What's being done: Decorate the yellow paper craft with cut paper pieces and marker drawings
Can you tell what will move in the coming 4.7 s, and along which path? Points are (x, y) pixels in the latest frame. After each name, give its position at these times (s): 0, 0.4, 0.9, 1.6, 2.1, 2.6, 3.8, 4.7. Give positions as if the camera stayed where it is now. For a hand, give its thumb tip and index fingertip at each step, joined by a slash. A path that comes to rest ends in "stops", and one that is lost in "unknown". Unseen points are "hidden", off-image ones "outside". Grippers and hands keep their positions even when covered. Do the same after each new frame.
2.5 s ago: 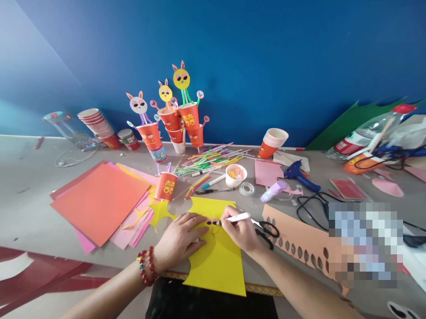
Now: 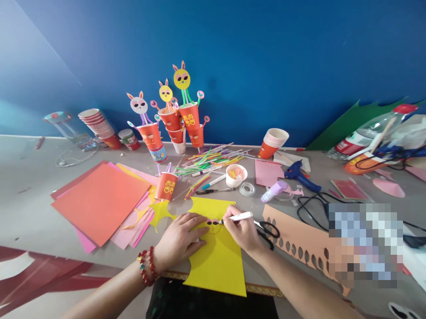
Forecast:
white acrylic marker: (236, 218) (236, 217) (238, 217) (231, 221) stops
right hand: (226, 216)/(229, 224) (225, 216)/(229, 224) (227, 215)/(229, 224) (221, 219)/(224, 226) (218, 221)/(220, 227) (218, 222)/(220, 227) (220, 220)/(223, 226) (220, 219)/(223, 225)

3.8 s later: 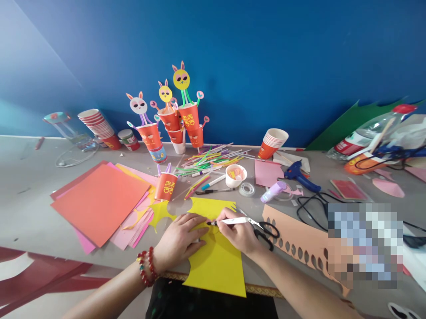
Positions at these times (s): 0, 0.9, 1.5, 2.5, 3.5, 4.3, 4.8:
white acrylic marker: (229, 222) (230, 221) (239, 215) (254, 235) (246, 254) (209, 174) (209, 175)
left hand: (206, 242)/(210, 231) (205, 241)/(210, 230) (205, 241)/(210, 231) (221, 246)/(218, 242) (220, 242)/(217, 252) (207, 185)/(204, 180) (200, 192)/(200, 189)
right hand: (219, 220)/(223, 227) (220, 219)/(222, 226) (227, 210)/(226, 215) (236, 233)/(234, 240) (228, 239)/(222, 249) (247, 217)/(244, 220) (236, 218)/(233, 224)

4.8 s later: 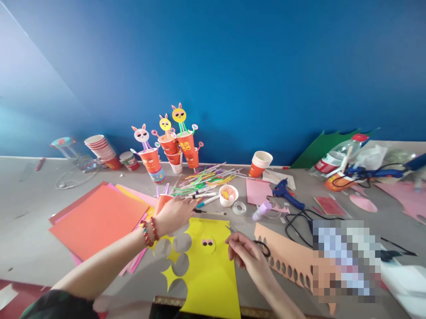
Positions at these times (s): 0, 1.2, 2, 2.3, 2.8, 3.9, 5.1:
thin black gel pen: (208, 213) (277, 226) (222, 234) (221, 234) (221, 234) (222, 235) (228, 234)
black pen cap: (198, 211) hidden (196, 246) stops
right hand: (228, 239)/(226, 244) (266, 215)/(264, 222) (213, 232)/(216, 238) (212, 233)/(214, 238) (211, 233)/(214, 238) (213, 232)/(216, 238) (218, 232)/(222, 239)

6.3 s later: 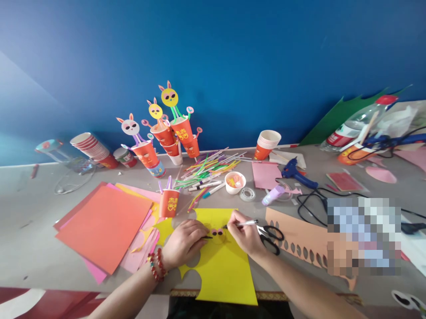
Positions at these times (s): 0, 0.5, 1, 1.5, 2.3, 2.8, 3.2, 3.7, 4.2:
thin black gel pen: (240, 224) (242, 224) (246, 222) (244, 223) (243, 251) (258, 249) (272, 226) (247, 224) (229, 206)
black pen cap: (206, 237) (207, 237) (206, 235) (205, 236) (212, 252) (235, 255) (243, 217) (229, 210) (223, 200)
left hand: (206, 241)/(210, 236) (206, 240)/(210, 236) (206, 239)/(210, 234) (205, 238)/(208, 235) (215, 255)/(216, 252) (231, 262)/(230, 263) (226, 250)/(220, 222) (218, 243)/(217, 226) (219, 244)/(219, 233)
right hand: (230, 222)/(234, 230) (231, 221)/(235, 229) (233, 220)/(237, 227) (231, 222)/(234, 228) (226, 246)/(230, 255) (244, 234)/(244, 264) (257, 212)/(254, 233) (238, 222)/(228, 209) (239, 216)/(224, 210)

